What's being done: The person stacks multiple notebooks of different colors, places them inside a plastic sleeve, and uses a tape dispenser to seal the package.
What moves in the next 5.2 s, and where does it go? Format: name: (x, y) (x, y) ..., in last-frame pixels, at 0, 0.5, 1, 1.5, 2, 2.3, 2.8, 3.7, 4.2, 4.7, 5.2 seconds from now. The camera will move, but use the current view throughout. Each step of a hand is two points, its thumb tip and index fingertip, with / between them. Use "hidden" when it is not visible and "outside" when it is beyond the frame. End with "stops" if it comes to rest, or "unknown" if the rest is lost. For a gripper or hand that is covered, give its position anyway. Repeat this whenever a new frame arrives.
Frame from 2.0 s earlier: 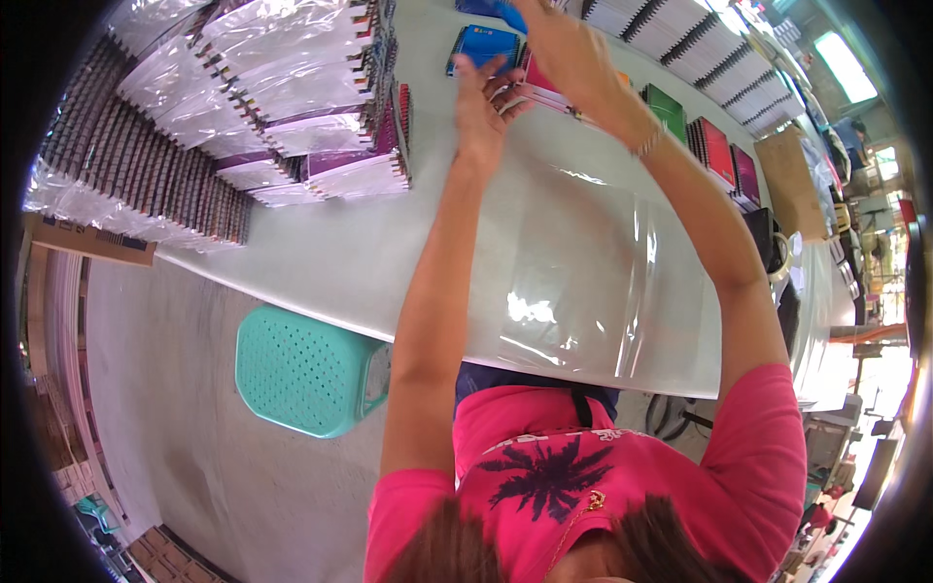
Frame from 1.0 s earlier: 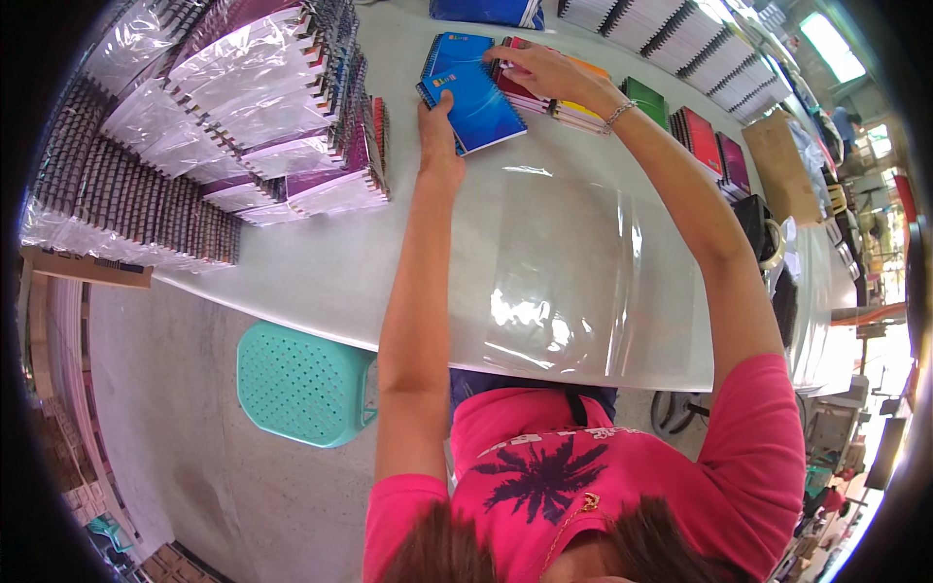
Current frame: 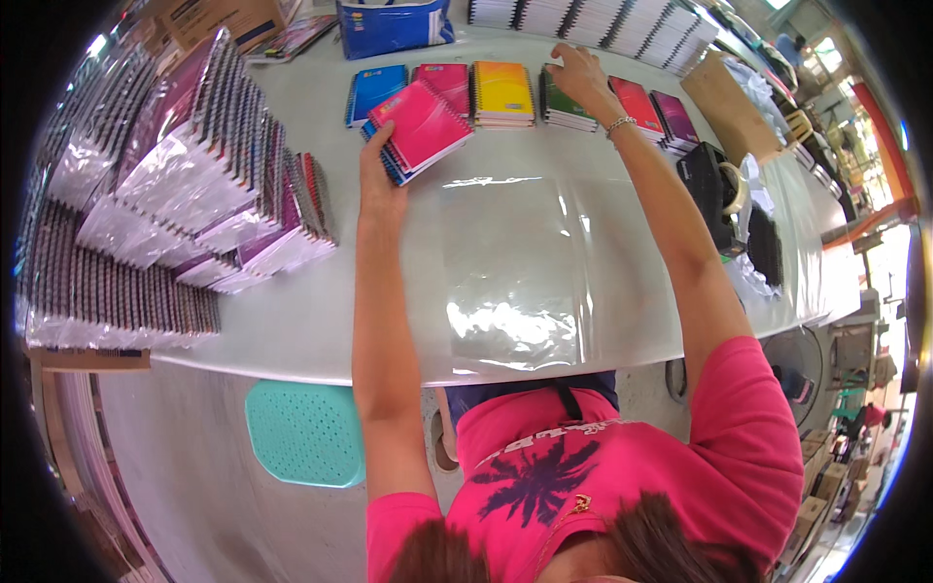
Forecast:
blue spiral notebook: (398, 163) (402, 163) (423, 164) hidden hidden hidden hidden hidden hidden hidden hidden
pink spiral notebook: (420, 124) (432, 125) (455, 129) (498, 136) (540, 181) (554, 130) (536, 116) (521, 111) (552, 157) (579, 200) hidden
yellow spiral notebook: (501, 87) (503, 89) (494, 48) (455, 140) (487, 149) (494, 141) (480, 132) (467, 132) (509, 143) (477, 145) (488, 136)
green spiral notebook: (563, 93) (563, 93) (563, 93) (567, 91) (528, 141) (521, 189) (521, 173) (519, 162) (524, 249) (511, 229) (530, 216)
red spiral notebook: (636, 105) (636, 105) (636, 105) (636, 105) (636, 105) (622, 104) (632, 105) (626, 76) (536, 184) (506, 174) (512, 160)
left hand: (389, 120)/(397, 113) (399, 119)/(406, 114) (407, 110)/(425, 106) (446, 122)/(451, 119) (455, 113)/(488, 122) (507, 153)/(515, 154) (501, 143)/(505, 138) (491, 130)/(497, 126) (507, 150)/(524, 155) (493, 156)/(500, 152) (502, 143)/(505, 136)
right hand: (548, 64)/(554, 54) (505, 102)/(499, 77) (534, 90)/(511, 52) (567, 117)/(558, 86) (557, 118)/(535, 107) (610, 101)/(600, 88) (638, 112)/(651, 109) (630, 81)/(642, 74) (520, 143)/(508, 121) (654, 116)/(673, 124) (663, 116)/(685, 119)

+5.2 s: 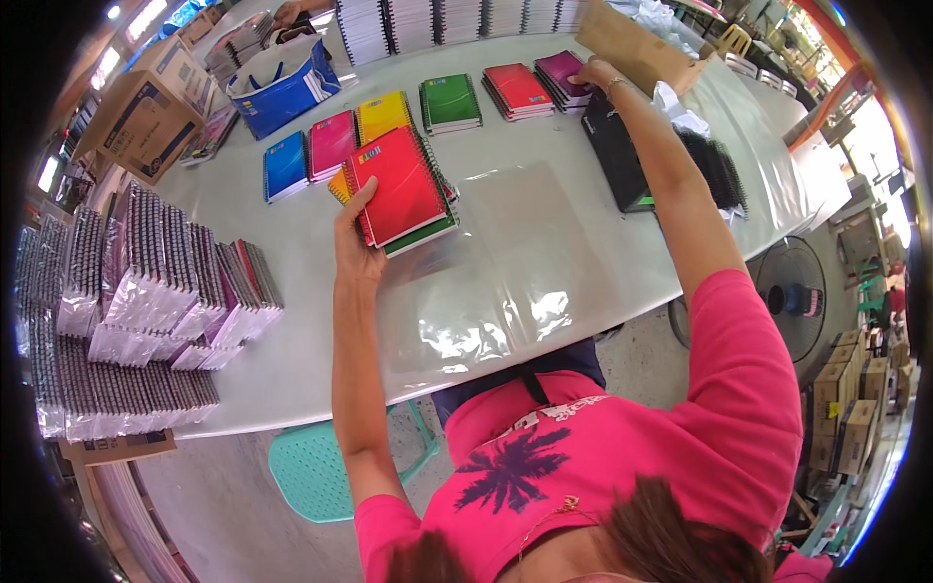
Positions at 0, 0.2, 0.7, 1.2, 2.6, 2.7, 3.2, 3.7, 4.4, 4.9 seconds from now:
blue spiral notebook: hidden hidden hidden hidden (494, 315) (489, 312) (503, 335) (505, 336) (479, 277) (477, 262)
yellow spiral notebook: (340, 187) (334, 198) (324, 235) hidden hidden hidden hidden hidden hidden hidden
green spiral notebook: (426, 232) (432, 236) (449, 271) (489, 304) hidden hidden hidden hidden hidden hidden
red spiral notebook: (397, 187) (397, 194) (403, 223) (492, 281) hidden hidden hidden hidden hidden hidden
purple spiral notebook: (564, 73) (552, 74) (498, 41) (500, 187) hidden hidden hidden hidden hidden hidden
left hand: (371, 180)/(380, 170) (364, 189)/(375, 177) (365, 221)/(372, 203) (364, 218)/(419, 199) (513, 317)/(430, 247) (512, 316)/(429, 250) (501, 341)/(443, 293) (478, 346)/(456, 315) (468, 286)/(434, 258) (463, 265)/(451, 262)
right hand: (560, 79)/(586, 72) (549, 86)/(573, 74) (508, 37)/(500, 37) (521, 142)/(470, 95) (496, 323)/(499, 236) (505, 317)/(496, 243) (520, 332)/(509, 253) (522, 333)/(510, 247) (509, 283)/(497, 248) (500, 262)/(499, 249)

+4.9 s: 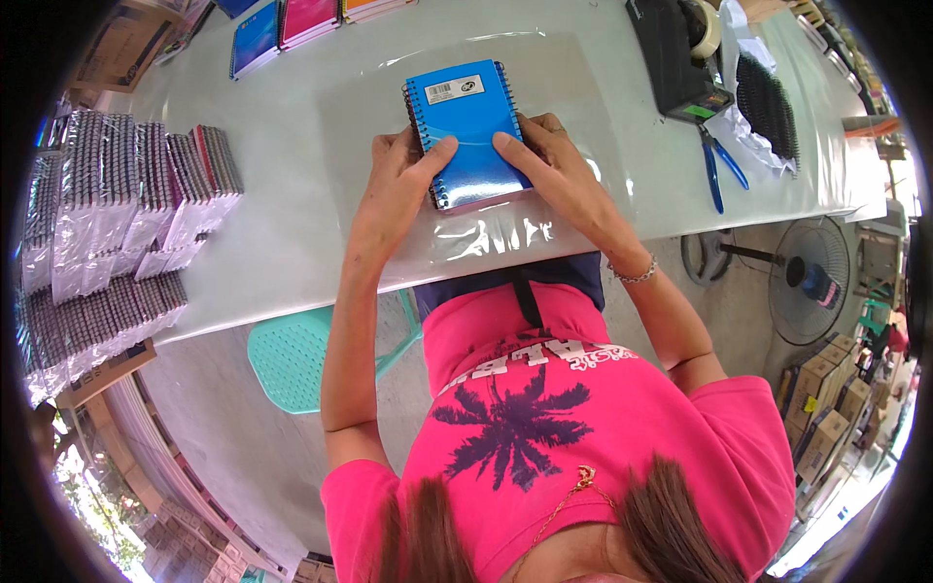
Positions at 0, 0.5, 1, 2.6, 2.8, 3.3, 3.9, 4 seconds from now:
left hand: (452, 137)/(441, 133) (447, 132)/(439, 130) (358, 172)/(308, 165) (366, 147)/(366, 133) (364, 134)/(381, 138) (410, 90)/(412, 114) (428, 108)/(431, 114) (410, 130)/(424, 116)
right hand: (500, 139)/(504, 123) (501, 128)/(501, 118) (580, 123)/(613, 95) (578, 108)/(580, 112) (567, 97)/(566, 109) (501, 90)/(505, 103) (481, 102)/(495, 100) (482, 102)/(494, 99)

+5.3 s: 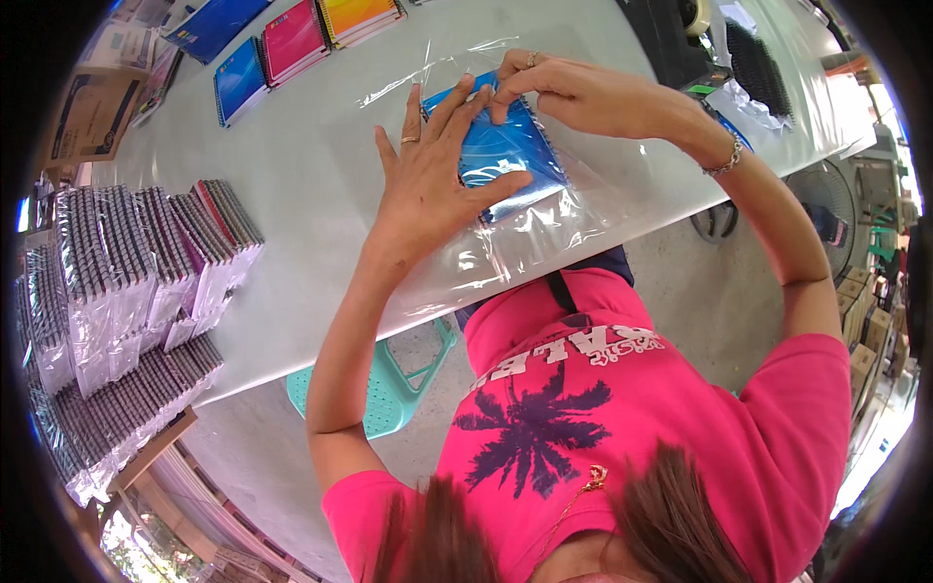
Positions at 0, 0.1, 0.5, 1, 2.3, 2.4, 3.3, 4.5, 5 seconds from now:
blue spiral notebook: (496, 149) (496, 149) (496, 149) (496, 149) (496, 149) (496, 149) (489, 149) (552, 177) (552, 177)
clear plastic wrapping sheet: (491, 157) (491, 159) (492, 159) (496, 157) (494, 154) (497, 156) (489, 148) (556, 142) (509, 124)
left hand: (525, 189)/(480, 100) (525, 189)/(478, 98) (498, 166)/(466, 113) (487, 168)/(458, 118) (496, 169)/(457, 116) (499, 169)/(459, 116) (466, 136)/(418, 118) (516, 242)/(374, 124) (510, 176)/(476, 138)
right hand: (530, 119)/(501, 112) (533, 134)/(500, 116) (508, 164)/(471, 103) (720, 57)/(710, 58) (529, 111)/(537, 108) (490, 123)/(503, 117) (507, 118)/(511, 83) (618, 85)/(634, 25) (543, 187)/(527, 114)

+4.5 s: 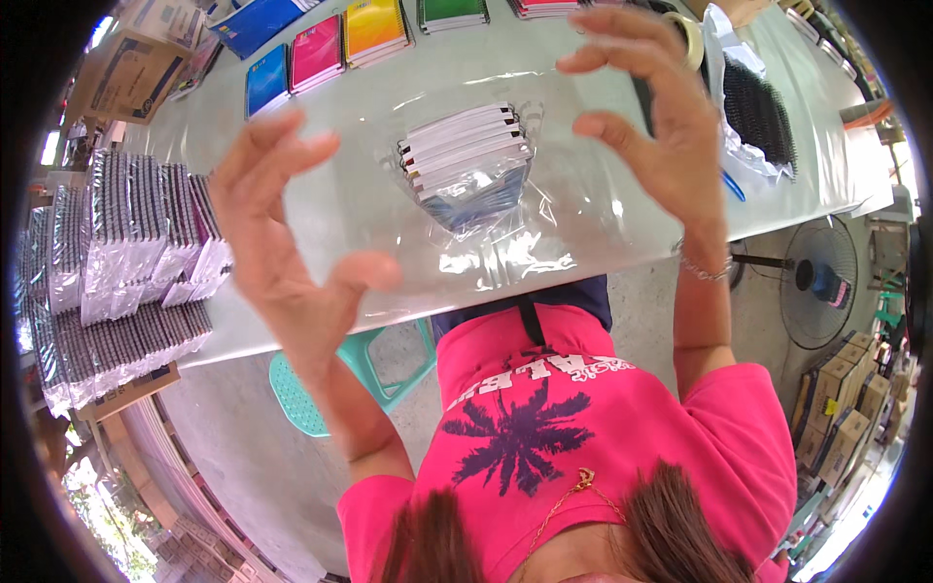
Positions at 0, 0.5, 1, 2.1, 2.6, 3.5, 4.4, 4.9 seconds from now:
blue spiral notebook: (478, 201) (478, 201) (478, 201) (478, 201) (478, 201) (478, 201) (478, 201) (501, 155)
clear plastic wrapping sheet: (469, 166) (472, 150) (470, 155) (477, 164) (487, 157) (478, 150) (497, 149) (508, 123)
left hand: (427, 249)/(324, 144) (475, 199)/(440, 160) (452, 174)/(436, 142) (467, 188)/(477, 168) (468, 187)/(477, 178) (484, 192)/(481, 186) (515, 179)/(509, 84) (494, 201)/(430, 126)
right hand: (555, 116)/(570, 57) (501, 212)/(489, 143) (488, 140)/(486, 114) (693, 91)/(694, 76) (725, 103)/(717, 111) (497, 166)/(507, 184) (471, 260)/(492, 271) (539, 165)/(570, 52)

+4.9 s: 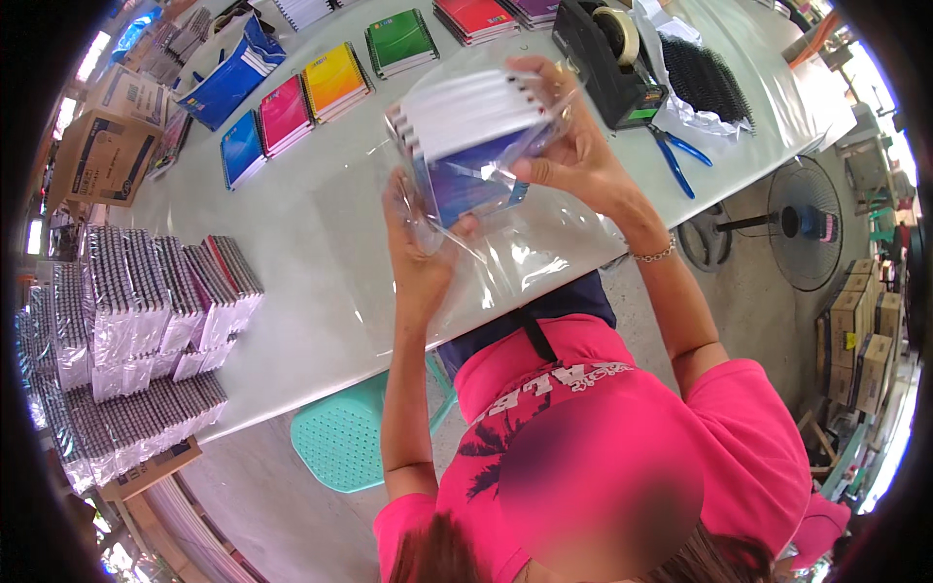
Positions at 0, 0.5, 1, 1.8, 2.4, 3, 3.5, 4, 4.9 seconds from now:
blue spiral notebook: (475, 175) (501, 207) stops
clear plastic wrapping sheet: (475, 146) (490, 177) (490, 177) (479, 164) (481, 169) (488, 174) (498, 167) stops
left hand: (478, 222)/(404, 165) (440, 223)/(441, 184) (424, 205)/(383, 130) (471, 204)/(466, 180) (456, 139)/(442, 125) (469, 170)/(463, 139) (481, 192)/(485, 180) (487, 187)/(491, 181) (484, 191)/(489, 195)
right hand: (512, 177)/(515, 68) (557, 153)/(538, 107) (585, 109)/(575, 61) (505, 198)/(492, 159) (487, 138)/(476, 119) (508, 189)/(483, 152) (658, 70)/(654, 68) (654, 70)/(653, 87) (515, 179)/(517, 197)

